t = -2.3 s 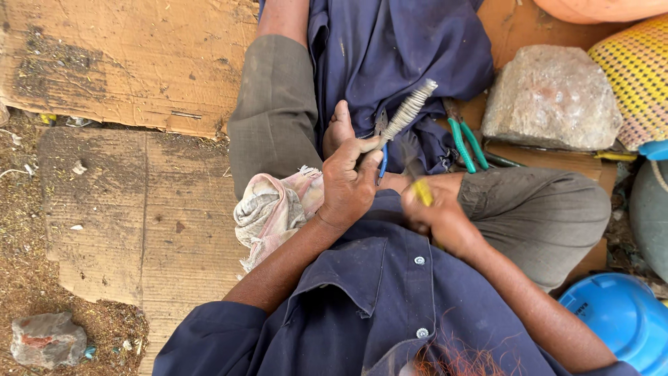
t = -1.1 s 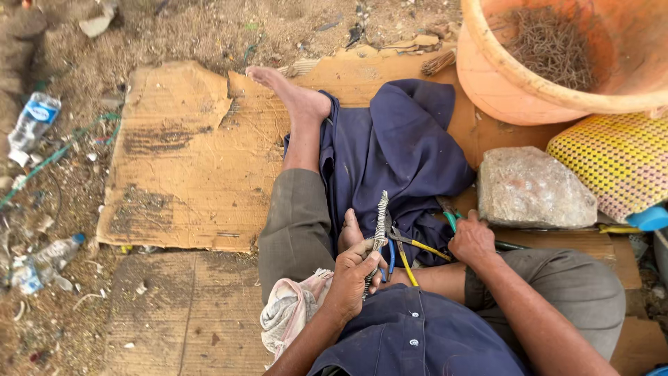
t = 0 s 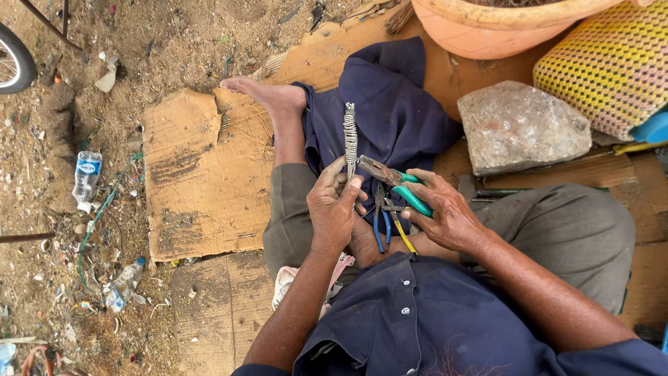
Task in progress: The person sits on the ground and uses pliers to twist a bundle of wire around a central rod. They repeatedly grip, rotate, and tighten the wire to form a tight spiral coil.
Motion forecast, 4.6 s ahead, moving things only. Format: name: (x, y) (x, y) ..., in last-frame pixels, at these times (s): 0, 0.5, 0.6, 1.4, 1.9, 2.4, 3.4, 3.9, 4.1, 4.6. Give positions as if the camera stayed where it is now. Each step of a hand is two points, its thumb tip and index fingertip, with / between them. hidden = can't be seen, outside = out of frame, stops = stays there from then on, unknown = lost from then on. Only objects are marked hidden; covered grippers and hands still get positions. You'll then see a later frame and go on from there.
wire bundle wrapped in a silver coil: (351, 162) (355, 168) (356, 167) (360, 185) (375, 256) (332, 207) (355, 210) (359, 225) (374, 255) (363, 216)
green-handled pliers: (402, 184) (396, 188) (398, 189) (403, 201) (408, 222) (410, 212) (415, 221) (424, 219) (427, 217) (412, 223)
left hand: (359, 179)/(350, 156) (361, 187)/(352, 163) (360, 186)/(351, 163) (357, 196)/(363, 205) (360, 255)/(353, 265) (326, 212)/(333, 226) (346, 220)/(346, 223) (350, 232)/(351, 249) (361, 258)/(354, 273) (358, 226)/(359, 233)
right hand: (403, 215)/(401, 183) (404, 218)/(401, 188) (406, 219)/(404, 191) (409, 225)/(426, 216) (458, 220)/(443, 210) (440, 233)/(455, 222) (444, 245)/(446, 237) (450, 241)/(458, 229) (455, 236)/(457, 222) (452, 238)/(449, 222)

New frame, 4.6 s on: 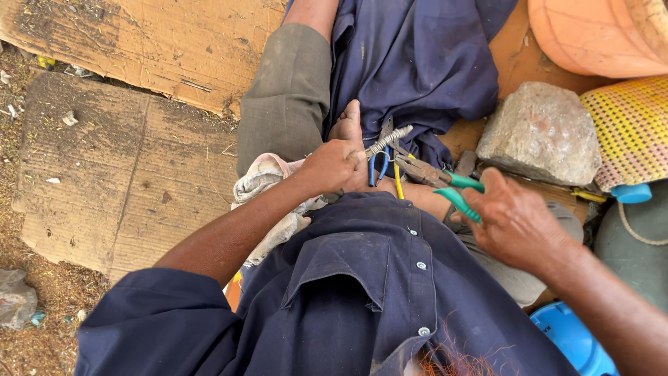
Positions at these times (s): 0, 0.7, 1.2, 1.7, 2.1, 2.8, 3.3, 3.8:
wire bundle wrapped in a silver coil: (369, 151) (377, 156) (386, 181) (361, 115) (385, 172) (393, 170) (341, 96) (375, 138)
green-handled pliers: (447, 184) (462, 166) (455, 148) (476, 198) (477, 108) (472, 107) (494, 193) (553, 59)
left hand: (361, 159)/(355, 167) (366, 155)/(359, 163) (373, 184)/(358, 198) (352, 125)/(351, 142) (368, 172)/(361, 180) (373, 174)/(358, 186) (337, 111)/(336, 127) (364, 143)/(354, 159)
right hand: (465, 215)/(467, 200) (470, 206)/(478, 185) (461, 183)/(468, 178) (472, 226)/(480, 218) (482, 153)/(498, 143) (471, 140)/(494, 145) (491, 224)/(503, 216) (537, 104)/(549, 101)

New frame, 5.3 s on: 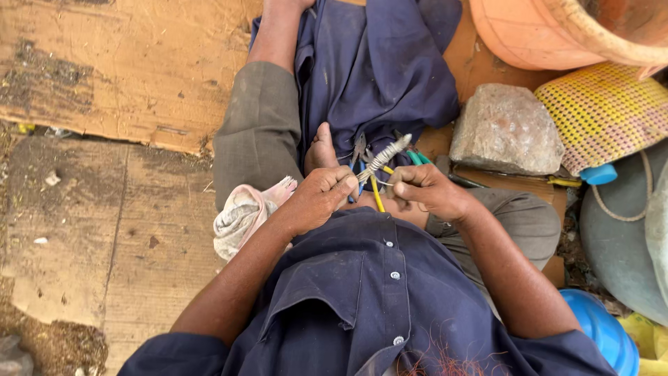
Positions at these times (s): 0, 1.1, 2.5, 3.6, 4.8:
wire bundle wrapped in a silver coil: (367, 171) (358, 166) (387, 187) (326, 141) (339, 172)
left hand: (354, 180)/(352, 199) (348, 175)/(346, 197) (373, 189)/(371, 212) (315, 156)/(321, 178) (332, 184)/(341, 187)
right hand: (394, 183)/(391, 195) (394, 199)/(400, 198) (395, 140)/(397, 147) (485, 185)/(486, 186) (404, 179)/(415, 177)

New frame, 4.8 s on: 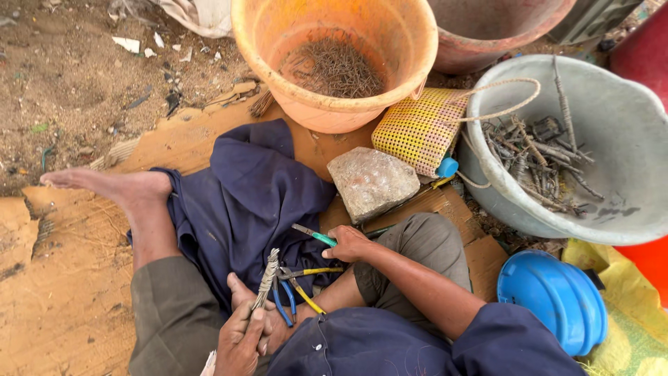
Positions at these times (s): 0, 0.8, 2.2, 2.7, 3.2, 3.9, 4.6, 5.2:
wire bundle wrapped in a silver coil: (261, 296) hidden hidden hidden outside (272, 275) (255, 289) (269, 295)
green-handled pliers: (320, 237) (341, 246) (338, 243) (342, 241) (338, 234) (332, 233) (336, 234) (339, 237)
left hand: (260, 311)/(271, 306) (153, 181)/(85, 189) (150, 152)/(50, 183) (110, 166)/(45, 194) (235, 350)/(228, 337) (276, 290)/(285, 295) (243, 290)/(260, 290) (229, 276)/(278, 328)
right hand: (327, 255)/(335, 246) (333, 254)/(338, 256) (334, 251)/(338, 253) stops

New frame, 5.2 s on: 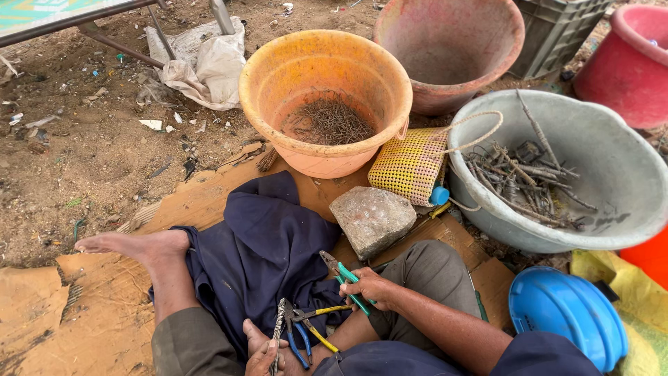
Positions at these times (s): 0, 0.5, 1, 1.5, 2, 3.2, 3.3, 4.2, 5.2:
wire bundle wrapped in a silver coil: (277, 334) (277, 333) (284, 335) (148, 311) (247, 313) (257, 310) (257, 311) (259, 323) (268, 315)
yellow-handled cutting pliers: (314, 323) (314, 323) (314, 323) (314, 323) (314, 323) (314, 323) (314, 323) (312, 303) (311, 310)
green-handled pliers: (343, 276) (344, 275) (347, 277) (339, 275) (337, 270) (313, 302) (312, 303) (329, 269) (329, 269)
left hand: (239, 318)/(284, 365) (240, 316)/(286, 363) (283, 334)/(291, 340) (154, 320)/(174, 314) (246, 322)/(260, 319) (248, 312)/(266, 316) (247, 312)/(267, 316) (253, 320)/(267, 318) (263, 317)/(278, 311)
right hand: (341, 286)/(344, 289) (340, 286)/(344, 289) (345, 283)/(345, 287) (340, 282)/(340, 286) (339, 281)/(340, 287) (322, 333)/(327, 320) (321, 334)/(326, 321) (322, 308)/(327, 288) (324, 328)/(314, 308)

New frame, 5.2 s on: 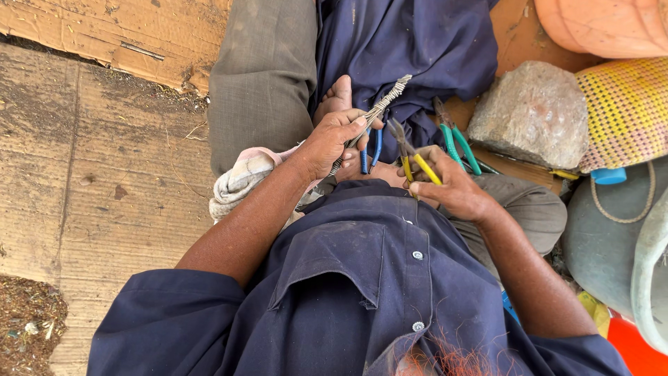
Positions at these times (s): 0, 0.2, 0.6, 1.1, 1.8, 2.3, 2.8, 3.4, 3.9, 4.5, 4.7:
wire bundle wrapped in a silver coil: (368, 121) (370, 123) (374, 127) (376, 128) (382, 127) stops
left hand: (363, 119)/(378, 127) (365, 121)/(380, 130) (371, 126)/(383, 135) (374, 131)/(383, 138) (377, 131)/(386, 141) (373, 127)/(384, 140) (375, 127)/(386, 139) stops
right hand: (413, 187)/(409, 156) (403, 189)/(402, 159) (401, 181)/(401, 165) (404, 177)/(403, 172) (408, 185)/(408, 186) (406, 181)/(407, 177) (414, 175)/(406, 178) (415, 174)/(405, 177) (413, 175)/(408, 183) stops

